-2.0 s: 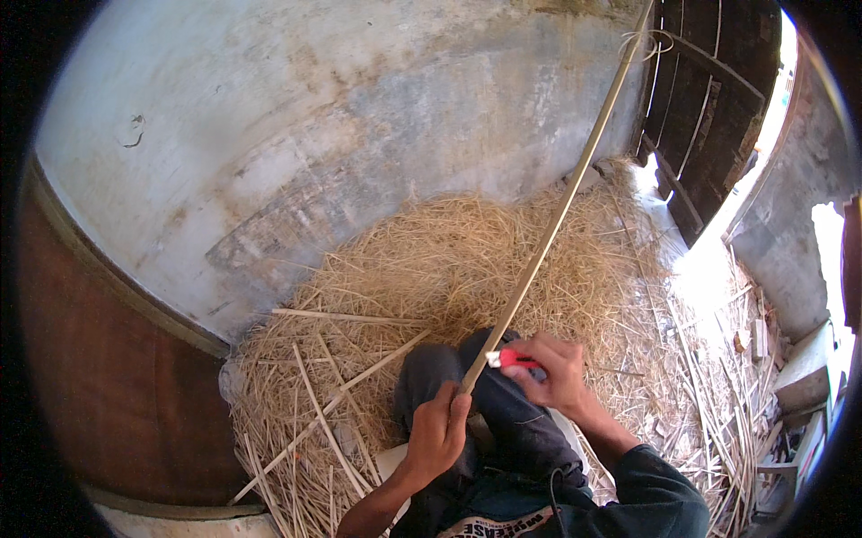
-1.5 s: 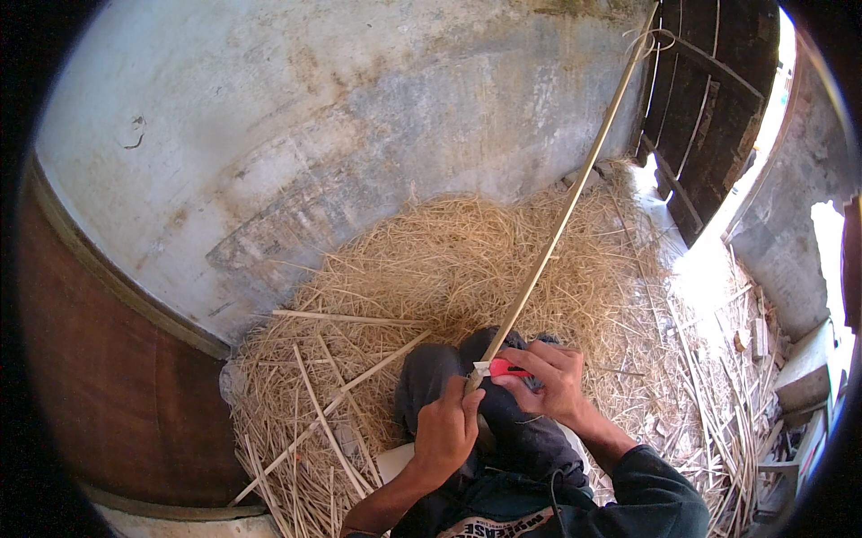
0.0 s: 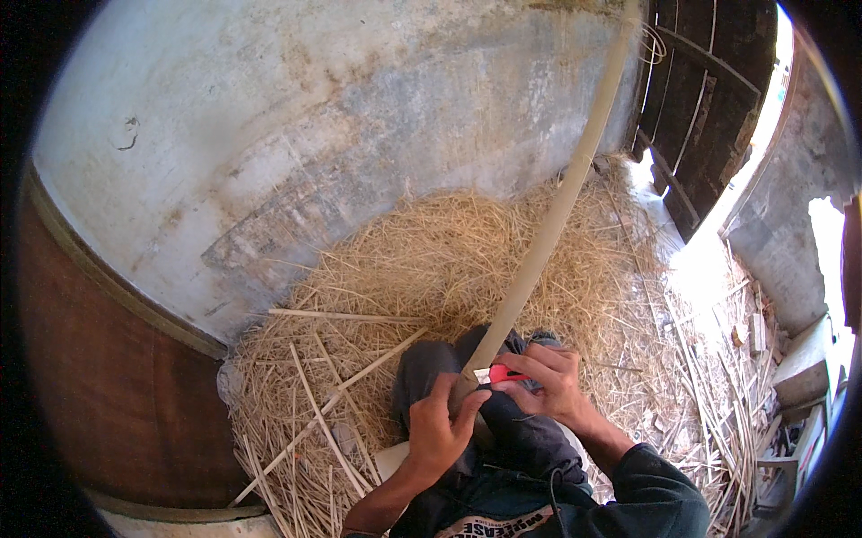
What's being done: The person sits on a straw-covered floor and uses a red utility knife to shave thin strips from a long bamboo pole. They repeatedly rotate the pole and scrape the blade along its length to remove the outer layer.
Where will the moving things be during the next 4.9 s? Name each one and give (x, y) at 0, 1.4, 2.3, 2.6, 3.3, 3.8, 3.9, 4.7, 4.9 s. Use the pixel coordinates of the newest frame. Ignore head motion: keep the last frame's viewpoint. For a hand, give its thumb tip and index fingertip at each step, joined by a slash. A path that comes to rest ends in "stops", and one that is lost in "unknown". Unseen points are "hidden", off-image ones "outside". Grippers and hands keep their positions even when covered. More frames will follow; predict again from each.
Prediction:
long bamboo strip: (558, 219) (554, 240) (570, 219) (570, 216) (561, 256) (550, 267) (548, 272) (529, 286) (530, 291)
red utility knife: (509, 374) (555, 308) (509, 357) (511, 354) (589, 269) (584, 269) (599, 255) (624, 211) (619, 231)
left hand: (486, 391)/(466, 387) (464, 401)/(449, 397) (488, 369)/(470, 360) (487, 370)/(470, 363) (469, 407)/(456, 407) (441, 418)/(430, 417) (436, 422)/(426, 423) (401, 427)/(391, 425) (398, 423)/(385, 420)
right hand: (494, 386)/(499, 363) (521, 309)/(523, 288) (494, 367)/(502, 343) (499, 363)/(507, 340) (577, 270)/(583, 259) (572, 272)/(577, 261) (586, 255)/(591, 244) (622, 202)/(613, 202) (637, 206)/(614, 214)

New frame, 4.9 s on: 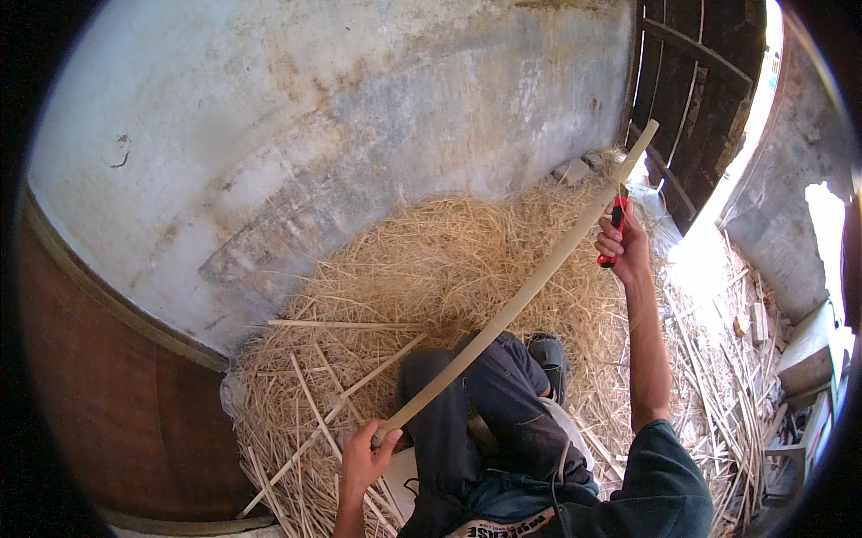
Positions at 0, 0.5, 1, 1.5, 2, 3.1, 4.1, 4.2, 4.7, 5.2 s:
long bamboo strip: (527, 293) (369, 270) (405, 247) (485, 233) (544, 237) (514, 203) (525, 201) (544, 218) (539, 217) (535, 206)
red utility knife: (614, 229) (661, 238) (614, 257) (552, 293) (550, 310) (492, 374) (498, 364) (560, 289) (551, 323) (506, 368)
left hand: (399, 431)/(387, 428) (339, 411)/(334, 417) (363, 400)/(355, 408) (417, 390)/(433, 418) (459, 387)/(478, 423) (486, 384)/(472, 382) (477, 389)/(473, 390) (481, 407)/(477, 409) (469, 407)/(466, 419) (470, 394)/(468, 406)
right hand: (631, 203)/(608, 211) (684, 217)/(664, 217) (623, 236)/(606, 238) (542, 296)/(528, 297) (518, 311)/(516, 310) (488, 383)/(484, 359) (505, 360)/(506, 340) (546, 303)/(551, 287) (536, 325)/(539, 312) (493, 380)/(498, 354)

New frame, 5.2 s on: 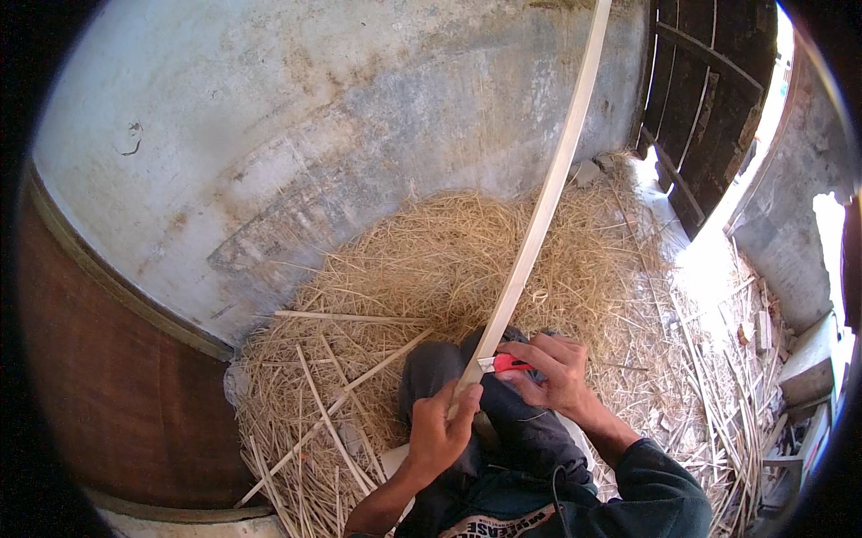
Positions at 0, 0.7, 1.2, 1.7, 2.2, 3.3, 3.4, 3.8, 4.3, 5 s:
long bamboo strip: (547, 204) (541, 207) (534, 201) (542, 235) (553, 226) (544, 302) (545, 294) (498, 260) (552, 253) (543, 260)
red utility knife: (513, 363) (515, 354) (510, 353) (558, 292) (553, 300) (634, 211) (646, 203) (603, 246) (573, 278) (551, 312)
left hand: (476, 388)/(474, 401) (470, 397)/(469, 407) (466, 398)/(463, 421) (470, 420)/(467, 443) (461, 400)/(469, 389) (448, 442)/(444, 442) (440, 444)/(438, 446) (440, 426)/(435, 421) (470, 405)/(461, 390) (473, 375)/(465, 367)
right hand: (499, 375)/(505, 349) (501, 366)/(508, 340) (497, 364)/(505, 339) (544, 295)/(553, 282) (542, 307)/(550, 291) (623, 203)/(629, 200) (635, 193)/(637, 194) (588, 250)/(590, 247) (546, 270)/(534, 261) (530, 323)/(536, 302)

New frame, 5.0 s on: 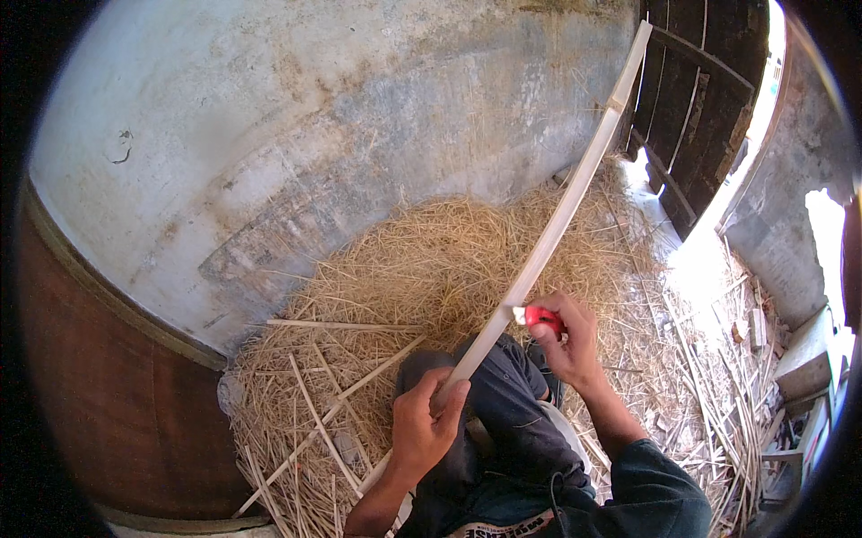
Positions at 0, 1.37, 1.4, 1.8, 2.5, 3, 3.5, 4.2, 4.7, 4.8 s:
long bamboo strip: (535, 266) (534, 305) (533, 305) (518, 268) (526, 275) (468, 292) (238, 375) (439, 369) (503, 354) (507, 344)
red utility knife: (544, 319) (600, 230) (600, 228) (533, 324) (559, 272) (613, 231) (559, 305) (561, 323) (590, 301) (592, 297)
left hand: (466, 383)/(458, 375) (447, 441)/(449, 439) (447, 441)/(450, 439) (443, 416)/(452, 415) (451, 423)/(460, 421) (409, 429)/(415, 430) (237, 378)/(248, 368) (451, 374)/(453, 347) (463, 430)/(432, 384) (461, 421)/(431, 384)
right hand: (523, 330)/(528, 309) (591, 224)/(595, 217) (592, 224)/(591, 220) (519, 328)/(525, 310) (545, 273)/(550, 258) (610, 221)/(602, 229) (548, 308)/(549, 305) (557, 303)/(538, 315) (592, 279)/(573, 287) (597, 272)/(576, 281)

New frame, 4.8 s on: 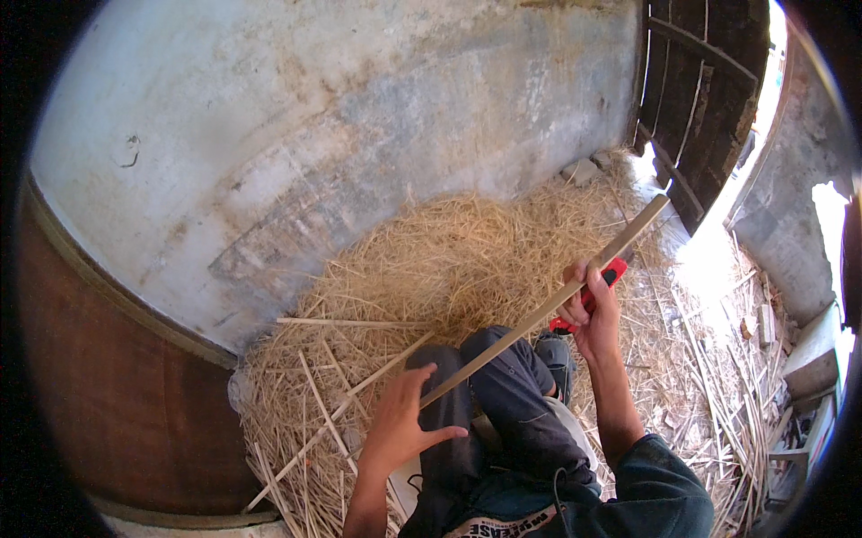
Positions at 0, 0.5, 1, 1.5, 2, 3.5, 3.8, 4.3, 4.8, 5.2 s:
long bamboo strip: (509, 339) (492, 275) (522, 275) (515, 275) (512, 285) (497, 327) (506, 330) (441, 305) (468, 327) (467, 327)
red utility knife: (594, 292) (563, 300) (511, 358) (516, 344) (533, 310) (601, 249) (605, 260) (578, 285) (585, 274) (572, 273)
left hand: (464, 416)/(435, 380) (433, 389)/(448, 412) (456, 393)/(455, 405) (463, 395)/(454, 399) (457, 405)/(445, 413) (422, 406)/(406, 407) (420, 409)/(407, 408) (396, 397)/(385, 399) stops
right hand: (599, 266)/(578, 275) (557, 305)/(556, 282) (498, 371)/(502, 344) (505, 354)/(512, 332) (529, 307)/(534, 289) (600, 250)/(588, 245) (618, 264)/(591, 266) (571, 293)/(551, 285) (553, 267)/(545, 253) (550, 278)/(550, 279)

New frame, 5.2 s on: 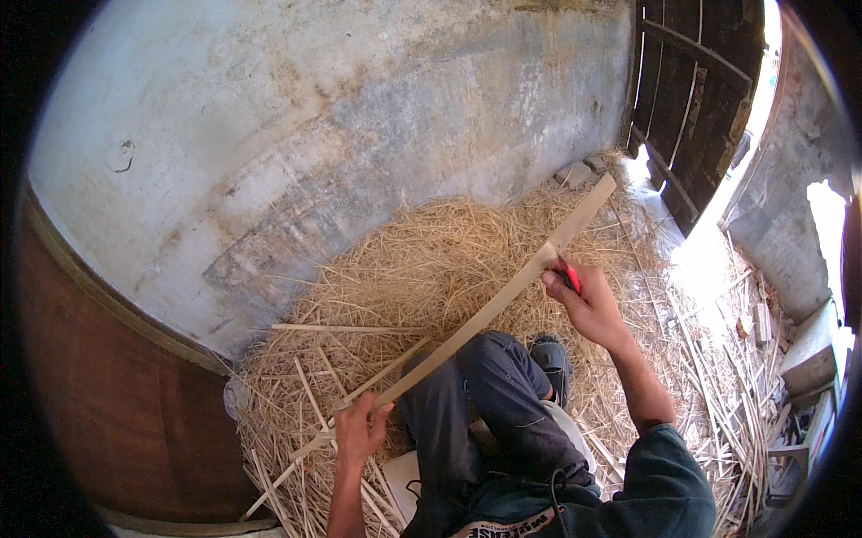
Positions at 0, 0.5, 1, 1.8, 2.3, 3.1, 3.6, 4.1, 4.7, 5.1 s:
long bamboo strip: (465, 332) (446, 367) (393, 307) (489, 275) (494, 275) (492, 288) (487, 281) (497, 279) (503, 279) (509, 318)
red utility knife: (570, 277) (567, 317) (607, 250) (481, 363) (491, 352) (565, 284) (565, 294) (500, 358) (498, 355) (572, 252)
left hand: (388, 403)/(378, 401) (370, 411)/(359, 408) (352, 400)/(349, 407) (455, 383)/(447, 390) (458, 384)/(445, 390) (440, 400)/(443, 418) (435, 396)/(438, 419) (446, 389)/(448, 407) (460, 391)/(454, 402) (460, 423)/(452, 432)
right hand: (547, 282)/(547, 284) (576, 322)/(558, 322) (598, 271)/(600, 247) (475, 375)/(473, 349) (483, 365)/(484, 342) (582, 252)/(543, 272) (581, 265)/(538, 270) (490, 373)/(491, 346) (493, 363)/(498, 340) (564, 248)/(567, 236)

